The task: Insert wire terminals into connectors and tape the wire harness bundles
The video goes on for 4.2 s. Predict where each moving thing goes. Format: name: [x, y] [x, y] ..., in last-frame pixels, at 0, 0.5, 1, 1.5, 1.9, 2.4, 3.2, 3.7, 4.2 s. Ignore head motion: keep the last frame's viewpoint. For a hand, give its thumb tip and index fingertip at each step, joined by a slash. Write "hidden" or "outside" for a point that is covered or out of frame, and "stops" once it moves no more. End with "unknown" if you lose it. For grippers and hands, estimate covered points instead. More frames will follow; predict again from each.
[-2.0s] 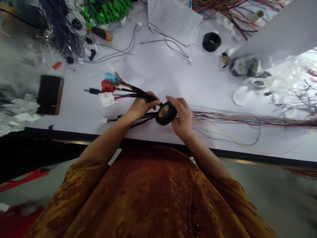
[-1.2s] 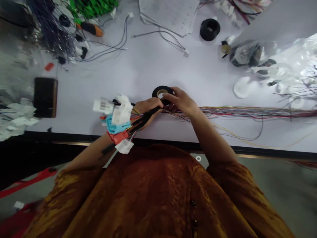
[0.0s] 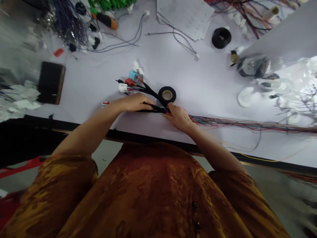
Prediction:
left hand: [153, 107]/[156, 106] [163, 107]/[160, 110] [162, 110]/[158, 108] [164, 112]/[159, 104] [163, 104]/[161, 101] [163, 103]/[161, 102] [162, 101]/[160, 101] [161, 98]/[157, 100] [159, 99]/[157, 100]
right hand: [164, 114]/[167, 109] [165, 111]/[168, 107] [164, 113]/[165, 112] [164, 110]/[165, 111] [164, 107]/[164, 108] [185, 114]/[187, 106] [202, 118]/[204, 117] [206, 114]/[205, 118] [201, 107]/[197, 106]

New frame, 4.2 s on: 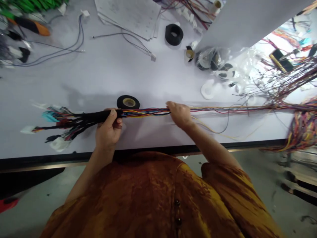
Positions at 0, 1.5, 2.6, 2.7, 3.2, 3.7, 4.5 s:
multicolored wire harness with connectors: [122, 114] [117, 112] [119, 116] [117, 116] [117, 114] [119, 115] [118, 122]
black tape roll with tan core: [128, 103] [124, 91] [114, 117] [112, 116] [118, 94] [118, 127] hidden
left hand: [114, 109]/[111, 111] [114, 109]/[115, 110] [113, 112]/[115, 111] [112, 115]/[113, 112] [114, 112]/[114, 112] [117, 109]/[116, 109] [125, 113]/[123, 110]
right hand: [166, 107]/[164, 106] [124, 80]/[127, 87] [132, 125]/[126, 121] [140, 101]/[138, 100] [108, 99]/[116, 103] [123, 128]/[125, 119] [93, 111]/[101, 109]

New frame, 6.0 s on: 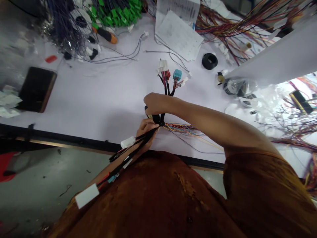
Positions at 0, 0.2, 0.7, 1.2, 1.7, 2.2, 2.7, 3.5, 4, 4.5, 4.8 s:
multicolored wire harness with connectors: [162, 124] [160, 122] [162, 122] [164, 122] [161, 121] [158, 125] [160, 126] [163, 132] [163, 135] [166, 138] [168, 135]
black tape roll with tan core: [152, 114] [151, 108] [164, 137] [170, 124] [175, 111] [155, 116] [155, 115] [148, 125] hidden hidden hidden
left hand: [159, 128]/[160, 128] [157, 127]/[156, 125] [159, 120]/[156, 120] [159, 120]/[154, 120] [158, 118]/[153, 120] [159, 119]/[152, 122] [155, 117]/[154, 119] [157, 136]/[154, 133] [155, 137]/[150, 136] [157, 148]/[162, 146] [168, 146]/[171, 139]
right hand: [150, 110]/[149, 109] [154, 109]/[149, 106] [162, 139]/[163, 121] [180, 121]/[174, 113] [173, 114]/[172, 112] [155, 118]/[152, 112] [165, 122]/[160, 117] [161, 130]/[163, 123] [163, 137]/[157, 131] [172, 139]/[172, 134] [170, 136]/[173, 134]

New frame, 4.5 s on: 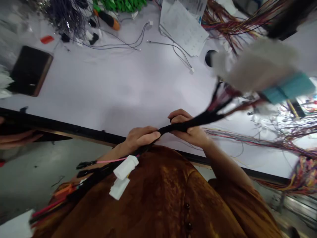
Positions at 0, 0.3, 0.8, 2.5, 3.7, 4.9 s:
multicolored wire harness with connectors: [165, 130] [167, 127] [167, 129] [170, 124] [168, 120] [166, 112]
black tape roll with tan core: hidden hidden [181, 131] [167, 110] [167, 103] hidden
left hand: [155, 140]/[160, 136] [166, 138]/[170, 131] [166, 122]/[176, 116] [162, 111]/[159, 115] [167, 114]/[162, 113] [166, 111]/[163, 108]
right hand: [171, 131]/[171, 127] [168, 129]/[172, 128] [179, 128]/[171, 125] [163, 110]/[160, 115] [165, 117]/[178, 99] [170, 124]/[166, 126]

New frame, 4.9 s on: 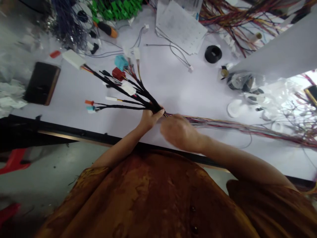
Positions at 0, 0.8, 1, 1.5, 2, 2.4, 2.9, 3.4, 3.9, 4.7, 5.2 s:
multicolored wire harness with connectors: [163, 113] [165, 121] [165, 121] [161, 121] [161, 123] [161, 122] [161, 122] [163, 122] [167, 123] [173, 127] [176, 121]
glossy black tape roll: [213, 54] [213, 54] [213, 54] [213, 54] [213, 52] [189, 88] [177, 127] [178, 145] [171, 138] [179, 111] [175, 120]
left hand: [164, 112]/[161, 109] [162, 130]/[162, 123] [164, 123]/[161, 123] [161, 123]/[157, 122] [158, 125]/[162, 121] [171, 88]/[172, 84] [170, 114]/[168, 116] [161, 125]/[162, 122] [168, 126]/[164, 131] [173, 131]/[168, 136] [175, 128]/[166, 131]
right hand: [166, 125]/[164, 127] [168, 123]/[167, 122] [182, 123]/[179, 121] [242, 135]/[246, 124] [210, 58]/[212, 53] [188, 95]/[188, 94] [177, 137]/[178, 134] [178, 153]/[178, 153] [170, 143]/[170, 142] [178, 135]/[179, 124] [180, 129]/[173, 119]

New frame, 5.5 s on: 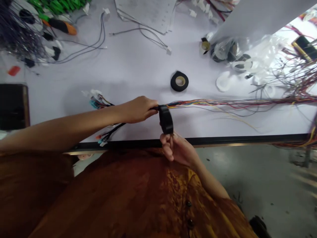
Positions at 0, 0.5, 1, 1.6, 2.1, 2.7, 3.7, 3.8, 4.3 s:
multicolored wire harness with connectors: [161, 107] [164, 119] [163, 116] [169, 118] [169, 110] [173, 113] [179, 117] [180, 115] [200, 120]
glossy black tape roll: [166, 120] [160, 135] [165, 108] [166, 104] [183, 95] [181, 110] [201, 129] [214, 111] [210, 108]
left hand: [157, 113]/[156, 115] [162, 125]/[162, 126] [162, 119]/[160, 123] [170, 114]/[159, 130] [166, 114]/[165, 117] [171, 116]/[167, 125] [177, 119]/[171, 123] [175, 120]/[176, 120] [203, 121]/[190, 133]
right hand: [172, 135]/[160, 127] [172, 122]/[170, 113] [169, 136]/[154, 126] [171, 99]/[161, 92] [189, 124]/[174, 119] [172, 127]/[171, 103] [199, 132]/[183, 125] [227, 121]/[192, 123] [193, 127]/[189, 96]

